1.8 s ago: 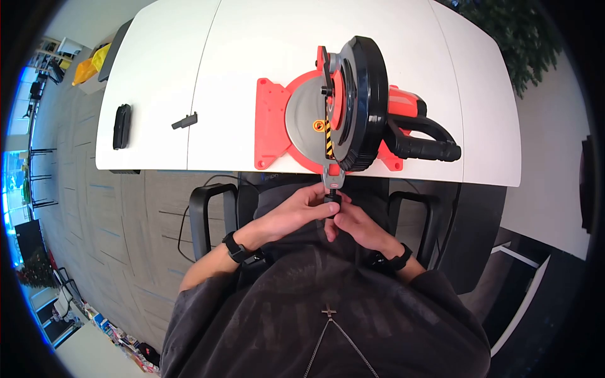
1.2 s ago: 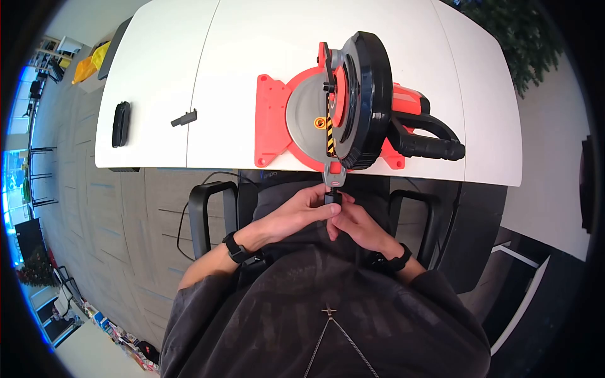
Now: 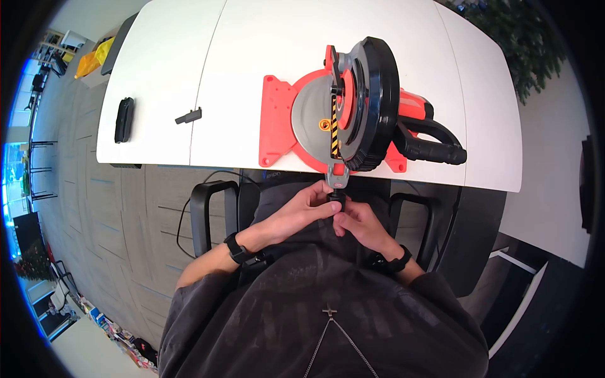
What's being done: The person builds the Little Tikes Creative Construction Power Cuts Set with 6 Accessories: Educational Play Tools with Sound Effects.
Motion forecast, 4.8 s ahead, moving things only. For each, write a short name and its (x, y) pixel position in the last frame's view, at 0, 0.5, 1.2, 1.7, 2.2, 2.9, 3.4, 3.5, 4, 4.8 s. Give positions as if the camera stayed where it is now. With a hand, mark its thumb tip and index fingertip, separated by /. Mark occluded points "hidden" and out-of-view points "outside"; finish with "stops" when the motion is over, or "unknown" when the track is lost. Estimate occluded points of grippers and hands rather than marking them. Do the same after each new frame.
right hand: (334, 215)/(330, 223) (338, 210)/(335, 230) (337, 214)/(326, 222) (338, 212)/(326, 221) (338, 211)/(324, 220) (340, 208)/(324, 221) (338, 210)/(326, 222) (339, 209)/(327, 222) (341, 206)/(326, 219) (343, 203)/(328, 219)

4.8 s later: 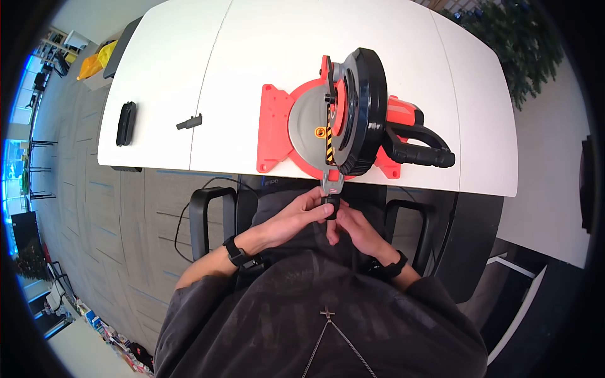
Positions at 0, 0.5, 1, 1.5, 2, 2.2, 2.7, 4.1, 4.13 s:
right hand: (339, 209)/(323, 224) (338, 209)/(325, 227) (340, 207)/(323, 223) (339, 209)/(326, 230) (339, 207)/(329, 232) (341, 208)/(323, 228) (340, 208)/(333, 236) (339, 209)/(327, 231) (338, 209)/(327, 231)

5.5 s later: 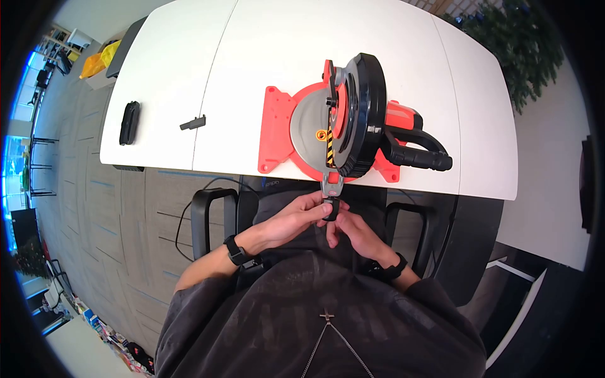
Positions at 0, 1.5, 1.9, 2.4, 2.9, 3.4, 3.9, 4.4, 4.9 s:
red and black toy miter saw: (340, 128) (339, 127) (340, 127) (341, 127) (340, 127) (341, 123) (356, 102) (360, 87) (367, 83)
black screw-in knob: (331, 209) (330, 208) (330, 208) (331, 208) (330, 207) (329, 205) (360, 202) (379, 188) (396, 181)
left hand: (331, 203)/(345, 203) (330, 202)/(346, 203) (331, 207)/(345, 208) (334, 208)/(342, 205) (334, 209)/(342, 206) (327, 213)/(334, 191) (294, 165)/(315, 160) (251, 95)/(290, 99) (278, 88)/(308, 93)
right hand: (337, 213)/(332, 236) (337, 212)/(327, 231) (337, 214)/(330, 237) (336, 216)/(319, 226) (335, 215)/(318, 226) (333, 203)/(317, 201) (371, 193)/(348, 208) (398, 175)/(365, 196) (415, 169)/(383, 192)

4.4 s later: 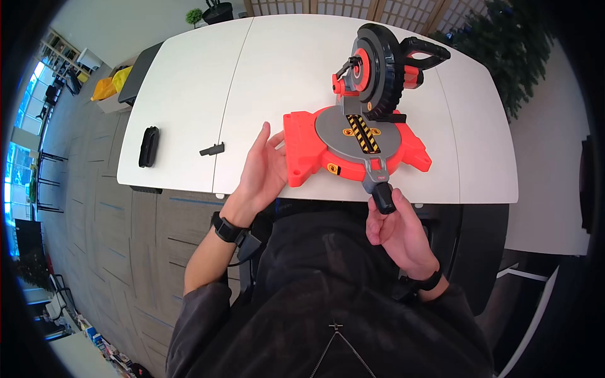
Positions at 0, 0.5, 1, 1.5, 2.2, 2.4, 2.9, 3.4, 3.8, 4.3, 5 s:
red and black toy miter saw: (362, 113) (367, 109) (374, 111) (357, 113) (335, 120) (343, 120) (351, 126) (355, 131) stops
black screw-in knob: (383, 198) (397, 191) (405, 191) (418, 176) (411, 142) (409, 143) stops
small black plastic fence piece: (213, 149) (213, 149) (213, 149) (213, 149) (213, 149) (213, 149) (213, 149) (213, 149) (213, 149) (221, 148) (249, 155)
left hand: (268, 124)/(302, 127) (291, 117)/(318, 122) (301, 108)/(322, 120) (293, 137)/(297, 141) (299, 184)/(299, 181) (309, 184)/(310, 181) (322, 192)/(320, 185) (314, 218)/(313, 194) (200, 156)/(195, 147) (214, 157)/(206, 157) (239, 167)/(231, 167)
right hand: (399, 186)/(372, 207) (413, 180)/(387, 202) (422, 177)/(395, 201) (435, 168)/(406, 191) (426, 135)/(401, 161) (421, 138)/(401, 160) (407, 156)/(391, 159) (401, 169)/(389, 163) (398, 180)/(385, 176) (394, 181)/(380, 180) (397, 186)/(384, 185)

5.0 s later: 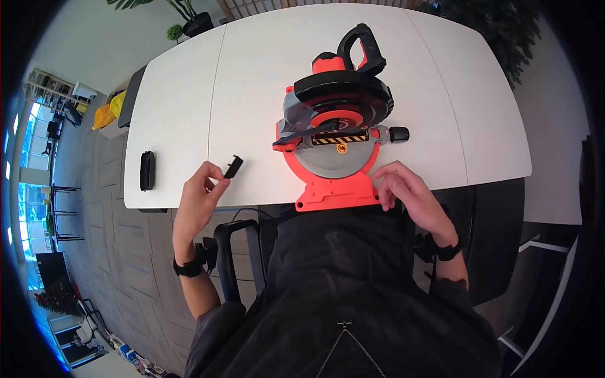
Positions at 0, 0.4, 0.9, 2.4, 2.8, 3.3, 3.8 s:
small black plastic fence piece: (233, 168) (316, 188) (332, 195) (330, 170) stops
left hand: (227, 180)/(219, 182) (302, 191)/(299, 187) (313, 195)/(313, 191) (335, 179)/(331, 148) (334, 180)/(334, 154) stops
right hand: (389, 179)/(375, 179) (357, 204)/(361, 190) (344, 206)/(350, 186) (338, 196)/(350, 196) (338, 196)/(343, 188) stops

